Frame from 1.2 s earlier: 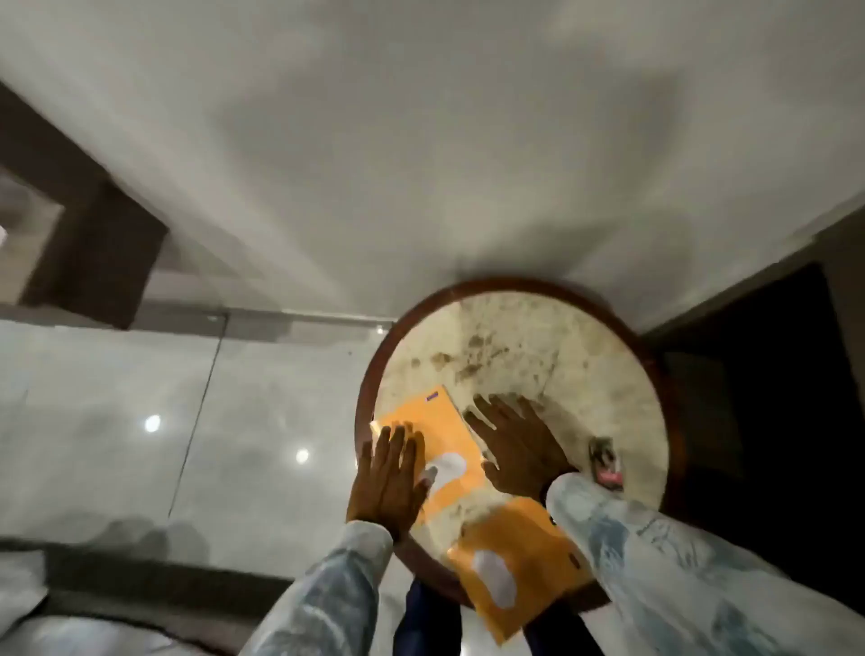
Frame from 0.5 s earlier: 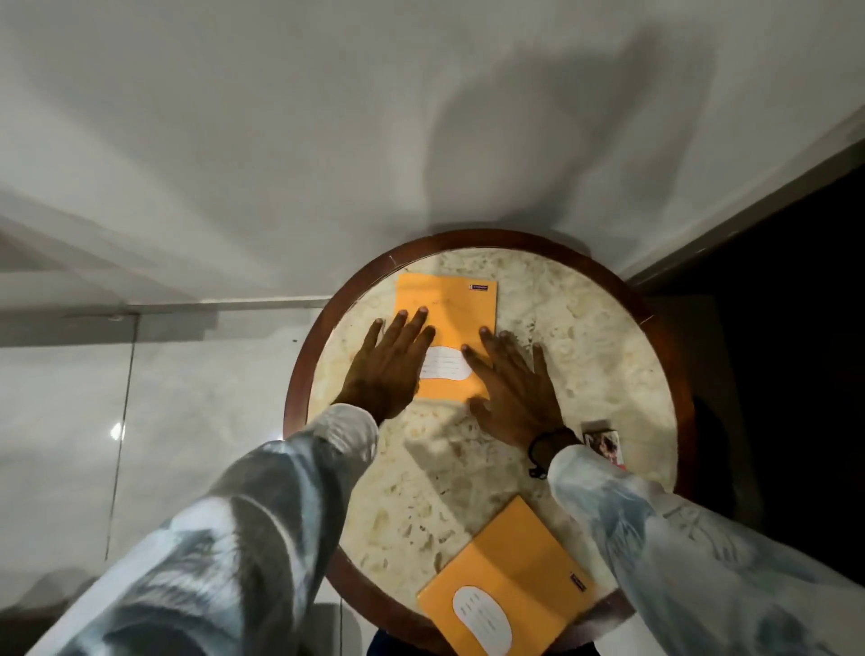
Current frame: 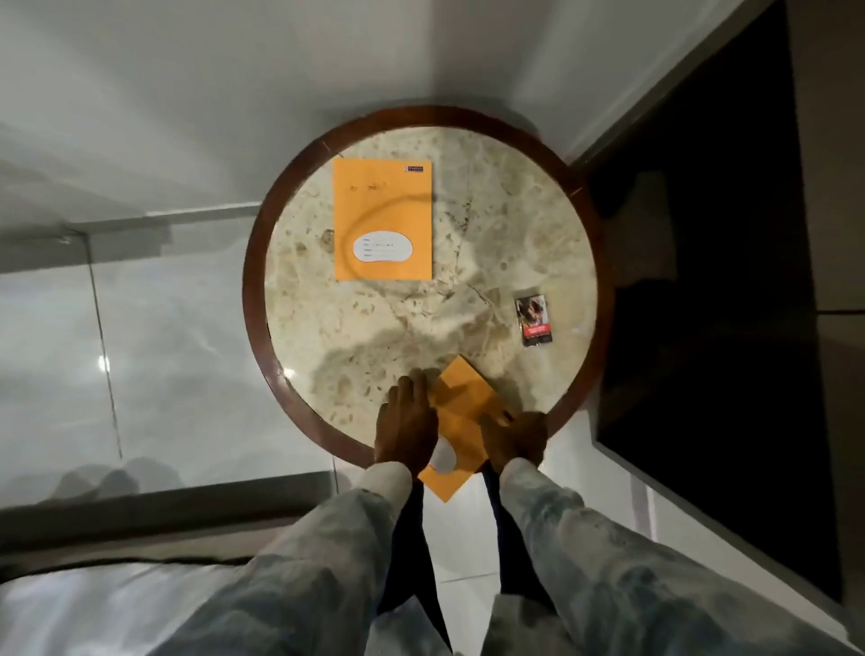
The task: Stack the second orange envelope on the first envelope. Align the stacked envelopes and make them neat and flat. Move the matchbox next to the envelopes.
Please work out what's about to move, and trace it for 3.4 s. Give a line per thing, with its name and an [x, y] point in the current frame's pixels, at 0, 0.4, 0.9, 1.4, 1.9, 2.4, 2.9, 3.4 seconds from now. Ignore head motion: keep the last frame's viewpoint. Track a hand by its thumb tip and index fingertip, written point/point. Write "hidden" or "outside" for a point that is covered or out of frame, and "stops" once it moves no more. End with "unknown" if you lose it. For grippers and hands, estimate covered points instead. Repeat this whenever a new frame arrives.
orange envelope with white label: [383, 219] [383, 219] [383, 219] [395, 179] [388, 190] [389, 194] [386, 188] [389, 182]
orange envelope with white label: [454, 427] [454, 385] [390, 227] [400, 190] [392, 193] [392, 198] [389, 192] [388, 185]
left hand: [430, 409]/[419, 373] [424, 362]/[418, 367] [365, 211]/[337, 196] [362, 189]/[347, 166] [360, 183]/[335, 174] [374, 258]/[362, 195] [373, 249]/[361, 188] [405, 230]/[400, 185]
right hand: [479, 420]/[515, 418] [470, 377]/[500, 376] [419, 221]/[431, 207] [415, 160]/[429, 152] [410, 188]/[432, 169] [427, 248]/[421, 190] [431, 233]/[420, 179] [507, 318]/[541, 288]

